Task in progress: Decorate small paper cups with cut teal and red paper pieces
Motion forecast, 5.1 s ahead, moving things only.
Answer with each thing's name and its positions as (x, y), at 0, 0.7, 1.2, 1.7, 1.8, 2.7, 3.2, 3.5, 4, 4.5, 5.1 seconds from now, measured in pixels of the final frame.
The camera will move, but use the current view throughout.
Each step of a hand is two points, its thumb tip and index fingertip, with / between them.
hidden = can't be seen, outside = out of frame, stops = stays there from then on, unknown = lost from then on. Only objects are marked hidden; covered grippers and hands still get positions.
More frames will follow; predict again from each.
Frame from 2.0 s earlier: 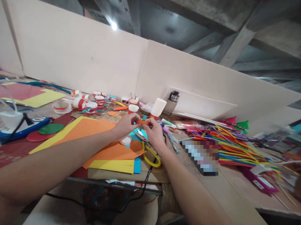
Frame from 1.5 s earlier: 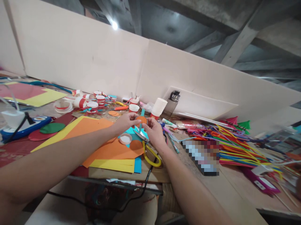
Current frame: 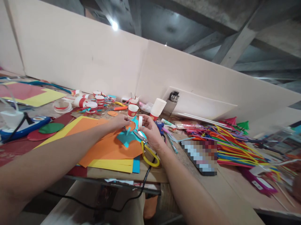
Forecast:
orange paper disc with teal strip: (132, 126) (133, 125) (135, 122) (137, 118) (138, 118) (141, 117) (139, 117) (132, 112) (136, 117) (136, 117) (125, 109)
white cut-down paper cup base: (140, 123) (141, 122) (143, 121) (140, 123) (142, 123) (145, 122) (142, 122) (135, 116) (139, 121) (138, 121) (128, 113)
left hand: (132, 126)/(131, 125) (136, 125)/(133, 124) (137, 122)/(135, 121) (141, 119)/(143, 119) (140, 117)/(142, 119) (142, 119)/(145, 116) (143, 119)/(144, 119) (134, 115)/(137, 113) (138, 119)/(141, 118) (140, 121)/(140, 120) (130, 113)/(131, 112)
right hand: (139, 128)/(139, 116) (140, 128)/(141, 115) (141, 122)/(143, 118) (139, 125)/(142, 118) (140, 125)/(143, 118) (142, 124)/(146, 117) (140, 126)/(144, 117) (148, 119)/(147, 119) (142, 121)/(143, 122) (144, 120)/(143, 123) (159, 118)/(158, 119)

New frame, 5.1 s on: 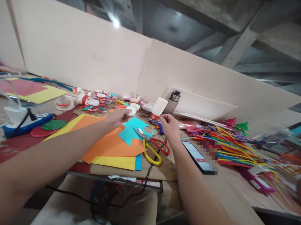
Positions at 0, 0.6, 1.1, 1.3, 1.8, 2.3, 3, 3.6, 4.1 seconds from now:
orange paper disc with teal strip: (128, 108) (122, 104) (127, 107) (127, 107) hidden hidden hidden hidden hidden
white cut-down paper cup base: (131, 111) (126, 107) (130, 111) (130, 111) (131, 110) (137, 115) stops
teal pen: (174, 144) (174, 144) (174, 144) (174, 144) (164, 133) (154, 122) (157, 131) stops
left hand: (132, 111)/(133, 110) (127, 106)/(127, 106) (132, 111)/(132, 110) (133, 111)/(131, 110) (132, 110)/(133, 110) (138, 115)/(139, 114) (137, 116)/(138, 116) (138, 117)/(140, 116) (139, 117)/(141, 117)
right hand: (161, 117)/(160, 118) (175, 116)/(173, 117) (172, 137)/(173, 135) (171, 138)/(172, 135) (175, 135)/(172, 133) (150, 123)/(155, 115) (148, 124)/(148, 120) (147, 124)/(147, 123) (147, 124)/(147, 124)

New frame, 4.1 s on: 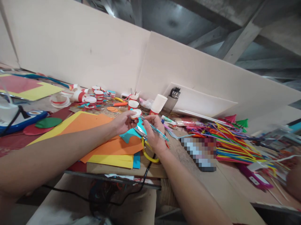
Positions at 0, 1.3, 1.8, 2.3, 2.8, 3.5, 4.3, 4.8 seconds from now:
teal pen: (155, 129) (155, 129) (156, 130) (156, 130) (157, 131) (155, 131) (156, 132) (163, 131)
right hand: (145, 121)/(145, 121) (145, 122)/(146, 122) (145, 122)/(146, 122) (145, 123)/(146, 122) (145, 123)/(146, 122) (143, 124)/(143, 123) (145, 124)/(145, 122) (152, 120)/(151, 118)

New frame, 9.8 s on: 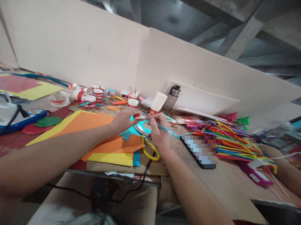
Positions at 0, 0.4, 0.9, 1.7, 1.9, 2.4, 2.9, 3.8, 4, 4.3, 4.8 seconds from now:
orange paper disc with teal strip: (135, 117) (134, 117) (134, 118) (134, 118) (134, 118) (135, 118) (135, 118) (135, 118) (135, 118) (135, 118) (135, 109)
teal pen: (164, 128) (164, 128) (164, 128) (164, 128) (162, 130) (158, 130) (157, 130) (158, 130) (157, 130) (158, 130) (166, 122)
left hand: (141, 118)/(143, 115) (141, 118)/(142, 115) (141, 119)/(143, 116) (143, 119)/(143, 117) (143, 120)/(143, 116) (141, 119)/(144, 116) (140, 120)/(145, 116) (140, 120)/(144, 117) (140, 120)/(143, 118) (139, 120)/(144, 118) (137, 113)/(136, 114)
right hand: (152, 118)/(151, 120) (152, 118)/(151, 120) (153, 118)/(151, 119) (153, 118)/(151, 120) (150, 120)/(149, 120) (148, 120)/(147, 122) (147, 120)/(146, 122) (148, 121)/(146, 123) (147, 121)/(146, 122) (148, 121)/(146, 123) (161, 115)/(158, 114)

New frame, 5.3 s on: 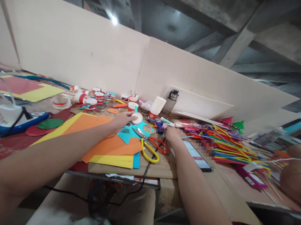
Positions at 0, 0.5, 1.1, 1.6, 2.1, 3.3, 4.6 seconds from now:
orange paper disc with teal strip: (136, 114) (136, 114) (142, 118) (143, 117) (139, 122) hidden (131, 132)
white cut-down paper cup base: (137, 118) (137, 119) (143, 123) (145, 120) (149, 121) (144, 120) (134, 111)
yellow-handled scissors: (146, 145) (146, 145) (146, 145) (146, 145) (146, 145) (146, 145) (152, 130)
left hand: (139, 118)/(139, 118) (139, 116)/(138, 118) (145, 121)/(145, 124) (143, 119)/(145, 119) (137, 119)/(138, 122) (143, 118)/(149, 122) (138, 116)/(135, 109)
right hand: (168, 131)/(166, 130) (165, 127)/(166, 125) (140, 128)/(144, 117) (144, 123)/(145, 115) (149, 120)/(147, 121) (144, 126)/(147, 115) (155, 135)/(154, 124)

